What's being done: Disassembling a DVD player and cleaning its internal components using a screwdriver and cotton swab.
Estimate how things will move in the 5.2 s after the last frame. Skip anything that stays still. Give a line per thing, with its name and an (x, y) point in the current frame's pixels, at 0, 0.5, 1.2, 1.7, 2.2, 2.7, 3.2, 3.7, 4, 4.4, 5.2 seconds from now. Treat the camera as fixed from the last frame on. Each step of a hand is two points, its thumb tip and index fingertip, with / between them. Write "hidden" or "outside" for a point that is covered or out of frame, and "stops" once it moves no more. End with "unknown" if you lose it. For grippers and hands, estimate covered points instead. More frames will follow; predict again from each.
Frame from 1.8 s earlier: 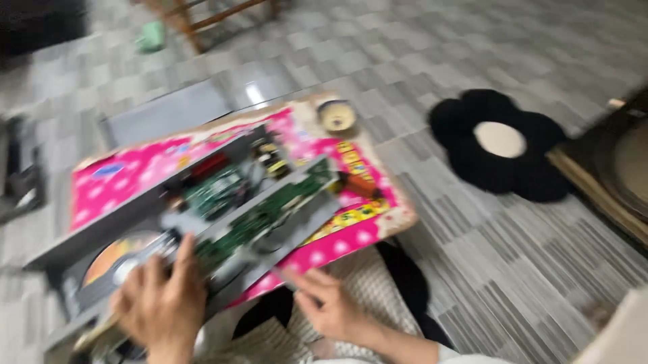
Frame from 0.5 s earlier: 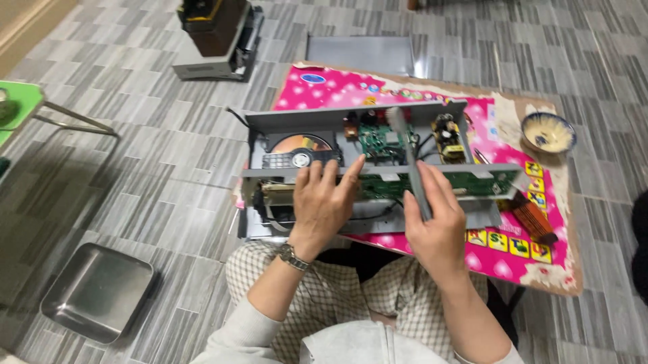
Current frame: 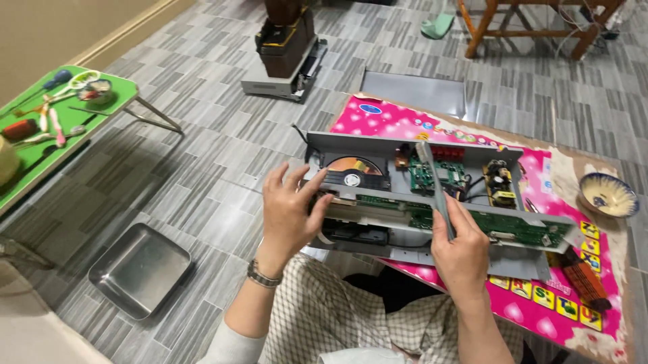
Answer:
grey toothbrush: (436, 190) (465, 224) (462, 256) (465, 261) (442, 265) (475, 261) (447, 257) (453, 255) (467, 246) (448, 240) (484, 253)
long front panel with green circuit board: (433, 217) (428, 206) (434, 208) (431, 212) (437, 213) (435, 210) (438, 209) (433, 211) (435, 209) (437, 210) (433, 204)
left hand: (335, 198)/(332, 172) (318, 202)/(323, 179) (322, 203)/(325, 179) (323, 207)/(326, 183) (327, 208)/(330, 182) (326, 207)/(329, 181) (328, 205)/(329, 179) (323, 205)/(325, 181) stops
right hand: (434, 212)/(439, 194) (470, 258)/(472, 231) (465, 288)/(463, 267) (477, 292)/(473, 268) (464, 293)/(458, 271) (480, 294)/(476, 271) (460, 285)/(457, 264) (463, 284)/(462, 264) (474, 277)/(474, 259) (463, 266)/(457, 250) (501, 292)/(503, 266)

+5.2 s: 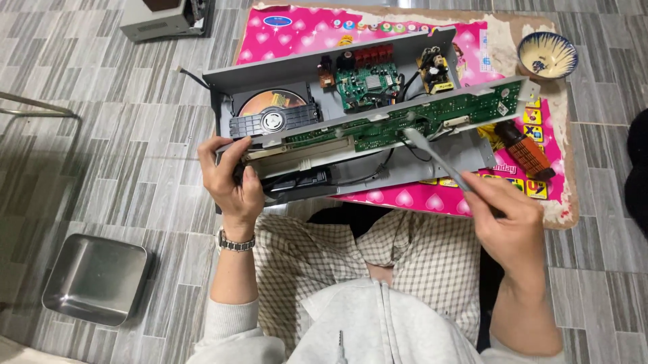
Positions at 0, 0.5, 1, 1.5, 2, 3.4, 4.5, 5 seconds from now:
grey toothbrush: (444, 166) (434, 137) (473, 135) (551, 131) (537, 122) (518, 148) (517, 154) (367, 156)
long front panel with green circuit board: (381, 129) (380, 129) (383, 129) (380, 134) (373, 133) (363, 125) (378, 133) (390, 131)
left hand: (256, 169)/(251, 140) (252, 170)/(250, 140) (252, 168)/(251, 139) (251, 171)/(250, 142) (247, 170)/(244, 143) (243, 157)/(245, 135) (259, 159)/(254, 139) (268, 158)/(266, 136)
right hand: (467, 200)/(465, 174) (466, 153)/(453, 135) (491, 154)/(490, 137) (548, 168)/(558, 147) (507, 149)/(520, 128) (507, 163)/(507, 147) (513, 174)/(522, 152) (394, 173)/(382, 156)

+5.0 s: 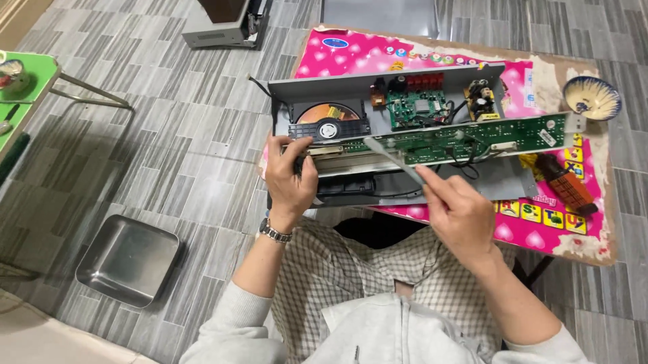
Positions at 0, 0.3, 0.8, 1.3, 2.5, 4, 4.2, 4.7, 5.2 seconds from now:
grey toothbrush: (405, 169) (418, 167) (412, 170) (406, 172) (422, 174) (434, 173) (385, 182) (384, 183) (392, 184)
left hand: (313, 159)/(313, 139) (313, 160)/(313, 140) (312, 163)/(312, 142) (311, 162)/(312, 141) (313, 175)/(308, 137) (291, 171)/(305, 146) (290, 172)/(303, 147) (293, 169)/(301, 149) (290, 171)/(298, 148)
right hand: (428, 188)/(419, 171) (437, 190)/(428, 171) (426, 195)/(418, 176) (421, 195)/(414, 177) (438, 204)/(436, 183) (438, 202)/(435, 182) (407, 206)/(403, 188) (403, 210)/(399, 189) (410, 210)/(407, 192)

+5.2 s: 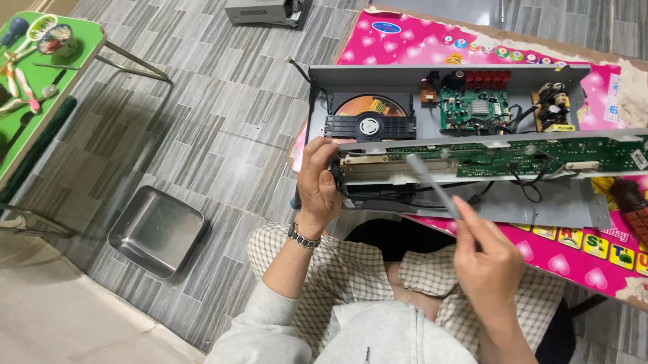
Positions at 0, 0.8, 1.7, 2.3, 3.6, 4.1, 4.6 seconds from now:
grey toothbrush: (439, 190) (492, 191) (399, 192) (459, 189) (527, 192) (509, 181) (458, 189)
long front panel with green circuit board: (492, 161) (490, 156) (501, 168) (496, 163) (497, 157) (500, 148) (489, 153)
left hand: (329, 170)/(338, 143) (327, 172)/(333, 138) (351, 199)/(354, 143) (354, 196)/(353, 139) (358, 182)/(339, 137) (359, 182)/(331, 135) (357, 181)/(326, 140)
right hand: (458, 222)/(457, 201) (489, 225)/(494, 193) (427, 217)/(418, 196) (475, 218)/(473, 197) (534, 223)/(531, 199) (515, 214)/(515, 189) (478, 218)/(474, 197)

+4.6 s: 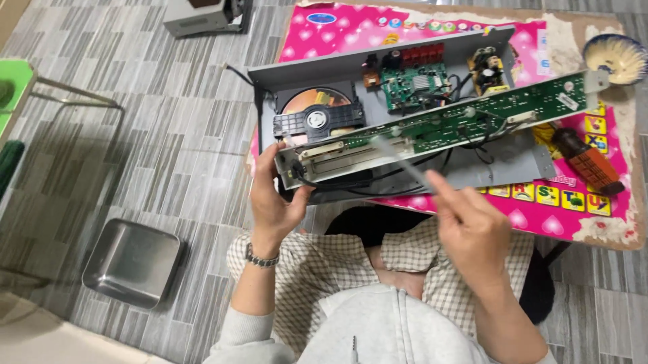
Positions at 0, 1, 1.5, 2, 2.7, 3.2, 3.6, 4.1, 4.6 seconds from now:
grey toothbrush: (413, 171) (436, 187) (421, 187) (402, 185) (397, 168) (373, 170) (398, 166) (453, 157) (399, 163)
long front panel with green circuit board: (433, 130) (446, 138) (445, 138) (446, 138) (442, 135) (435, 131) (435, 137) (439, 133) (440, 130)
left hand: (317, 180)/(277, 146) (308, 181)/(287, 157) (318, 180)/(287, 159) (318, 181)/(287, 160) (314, 180)/(280, 147) (322, 187)/(282, 148) stops
right hand: (437, 195)/(428, 175) (456, 214)/(446, 185) (449, 217)/(440, 188) (444, 203)/(415, 184) (439, 183)/(409, 166) (416, 177)/(381, 158) (441, 168)/(412, 156) (497, 177)/(467, 154) (439, 169)/(411, 153)

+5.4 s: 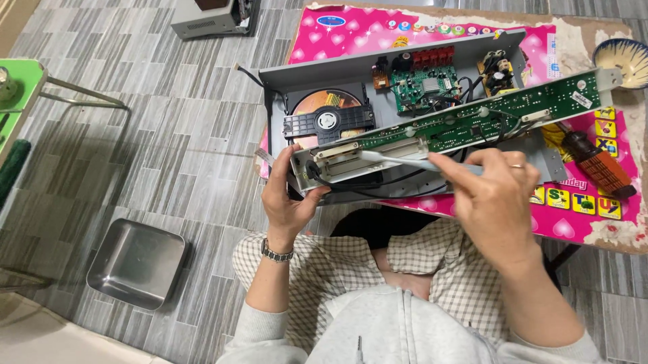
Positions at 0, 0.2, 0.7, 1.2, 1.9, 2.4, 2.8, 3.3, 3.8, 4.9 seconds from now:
grey toothbrush: (419, 164) (452, 161) (438, 161) (409, 167) (470, 159) (417, 163) (436, 161) (438, 165) (432, 173) (428, 166)
left hand: (332, 186)/(292, 148) (333, 187)/(292, 149) (332, 187)/(292, 148) (332, 191)/(291, 153) (331, 188)/(291, 149) (331, 188)/(292, 149) (331, 189)/(293, 150) (330, 187)/(293, 149) (328, 188)/(291, 149) (368, 167)/(362, 115)
right hand: (459, 176)/(435, 155) (490, 177)/(466, 154) (475, 177)/(450, 157) (443, 176)/(416, 159) (509, 173)/(485, 156) (450, 174)/(421, 156) (481, 172)/(453, 154) (456, 204)/(455, 176) (458, 212)/(450, 181) (447, 202)/(442, 177)

